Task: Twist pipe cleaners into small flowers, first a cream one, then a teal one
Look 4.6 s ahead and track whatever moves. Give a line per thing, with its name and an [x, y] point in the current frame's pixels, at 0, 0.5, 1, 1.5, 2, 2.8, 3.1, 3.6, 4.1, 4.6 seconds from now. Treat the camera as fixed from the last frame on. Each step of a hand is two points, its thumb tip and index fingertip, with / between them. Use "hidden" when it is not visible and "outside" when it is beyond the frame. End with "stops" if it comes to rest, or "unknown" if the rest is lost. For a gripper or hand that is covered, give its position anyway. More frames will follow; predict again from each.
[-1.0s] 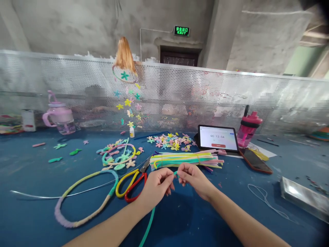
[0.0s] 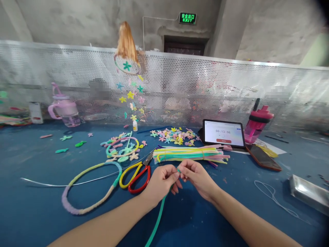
teal pipe cleaner: [161, 211] [163, 210] [163, 208] [146, 216] [145, 217] [148, 215] [148, 216] [149, 218] [155, 216] [156, 217]
left hand: [182, 172]/[180, 181] [185, 174]/[183, 182] [183, 174]/[183, 175] [177, 171]/[179, 175] [179, 175]/[180, 178] [173, 171]/[178, 177] [175, 171]/[178, 174] [177, 173]/[180, 175] [178, 174]/[183, 167] [178, 177]/[183, 177]
right hand: [179, 168]/[181, 173] [179, 172]/[184, 176] [188, 158]/[191, 166] [183, 166]/[187, 170] [182, 166]/[185, 172] [179, 175]/[181, 178] [180, 177]/[180, 178] [180, 173]/[181, 175] [182, 170]/[183, 173] [182, 168]/[184, 171]

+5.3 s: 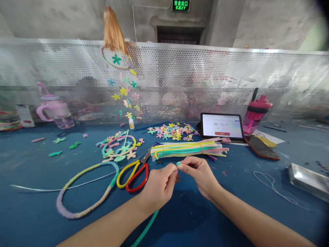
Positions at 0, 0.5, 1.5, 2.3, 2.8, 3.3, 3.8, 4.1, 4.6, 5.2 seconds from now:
teal pipe cleaner: [153, 218] [154, 217] [141, 221] [176, 169] [177, 167] [178, 162] [178, 165] [178, 166] [168, 199] [164, 196]
left hand: [176, 174]/[180, 177] [177, 175]/[182, 178] [170, 168]/[176, 169] [173, 167]/[175, 171] [175, 172]/[179, 176] [173, 170]/[179, 160] [176, 172]/[180, 176] [176, 172]/[181, 178] [179, 169]/[180, 170] [177, 164]/[178, 168]
right hand: [179, 167]/[181, 166] [179, 167]/[178, 167] [179, 163]/[181, 169] [176, 170]/[179, 173] [179, 167]/[180, 170] [182, 162]/[184, 168] [180, 165]/[181, 169] [179, 166]/[180, 170] [179, 163]/[180, 166] [182, 163]/[185, 167]

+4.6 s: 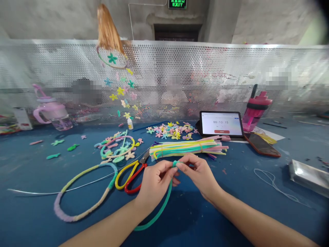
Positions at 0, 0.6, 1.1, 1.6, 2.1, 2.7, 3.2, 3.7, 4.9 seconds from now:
teal pipe cleaner: [167, 200] [163, 197] [163, 200] [163, 200] [162, 202] [169, 204] [179, 204] [179, 162] [177, 167]
left hand: [177, 169]/[178, 171] [175, 164]/[176, 169] [178, 167]/[178, 175] [178, 166]/[179, 174] [179, 168]/[178, 177] [179, 172]/[183, 180] [180, 175]/[186, 178] [176, 169]/[179, 175] [169, 167]/[173, 167]
right hand: [178, 163]/[179, 166] [180, 163]/[183, 167] [179, 163]/[184, 171] [177, 165]/[181, 171] [177, 171]/[177, 168] [175, 170]/[175, 169] [176, 168]/[177, 168] [181, 161]/[180, 163] [177, 167]/[176, 170]

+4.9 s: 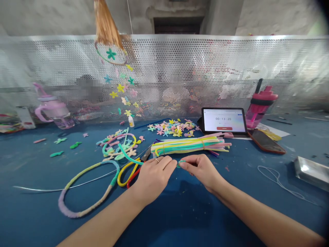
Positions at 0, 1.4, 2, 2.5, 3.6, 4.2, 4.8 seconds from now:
teal pipe cleaner: [179, 165] [179, 166] [179, 165] [179, 164] [180, 156] [181, 158] [184, 159]
left hand: [172, 165]/[175, 165] [174, 166]/[177, 169] [176, 169]/[180, 171] [178, 171]/[183, 171] [177, 165]/[177, 154] [178, 166]/[180, 155] [179, 169]/[182, 171]
right hand: [179, 164]/[179, 167] [178, 166]/[178, 168] [179, 165]/[179, 168] [180, 164]/[180, 168] [186, 151]/[183, 165] [186, 153]/[183, 160] [182, 160]/[184, 165]

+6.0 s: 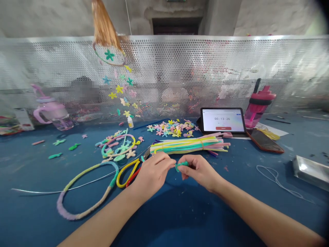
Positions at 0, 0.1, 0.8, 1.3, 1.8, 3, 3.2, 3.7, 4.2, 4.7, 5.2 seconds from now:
teal pipe cleaner: [180, 165] [180, 165] [184, 159] [184, 160] [182, 158] [180, 160] [180, 160] [181, 162] [177, 159] [177, 163] [178, 164]
left hand: [171, 164]/[177, 165] [172, 164]/[176, 165] [173, 168]/[180, 159] [175, 172]/[183, 160] [176, 170]/[182, 157] [182, 174]/[181, 153] [181, 174]/[181, 152] [186, 170]/[184, 157] [178, 162]/[180, 157] [178, 161]/[175, 160] [179, 163]/[174, 162]
right hand: [177, 167]/[179, 170] [177, 168]/[178, 171] [181, 160]/[181, 162] [180, 161]/[180, 164] [182, 157]/[183, 164] [181, 158]/[181, 163] [180, 159]/[179, 167] [180, 162]/[178, 168] [184, 158]/[184, 169] [183, 159]/[185, 163] [184, 161]/[187, 164]

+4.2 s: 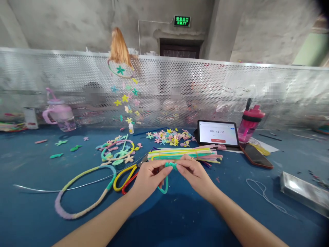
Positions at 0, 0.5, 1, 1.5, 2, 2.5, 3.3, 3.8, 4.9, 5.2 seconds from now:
teal pipe cleaner: [171, 166] [171, 169] [171, 170] [173, 177] [174, 181] [172, 171] stops
left hand: [172, 169]/[175, 164] [172, 168]/[169, 167] [173, 170]/[168, 169] [175, 179]/[172, 181] [176, 181]/[173, 183] [176, 175]/[170, 176] [175, 171]/[177, 180] [177, 173]/[178, 181] [176, 173]/[177, 182] [174, 173]/[173, 184]
right hand: [177, 165]/[177, 176] [176, 166]/[178, 169] [177, 168]/[180, 171] [178, 177]/[177, 173] [180, 183]/[184, 184] [174, 173]/[179, 174] [175, 167]/[181, 171] [174, 168]/[180, 172] [174, 171]/[178, 174] [174, 172]/[179, 175]

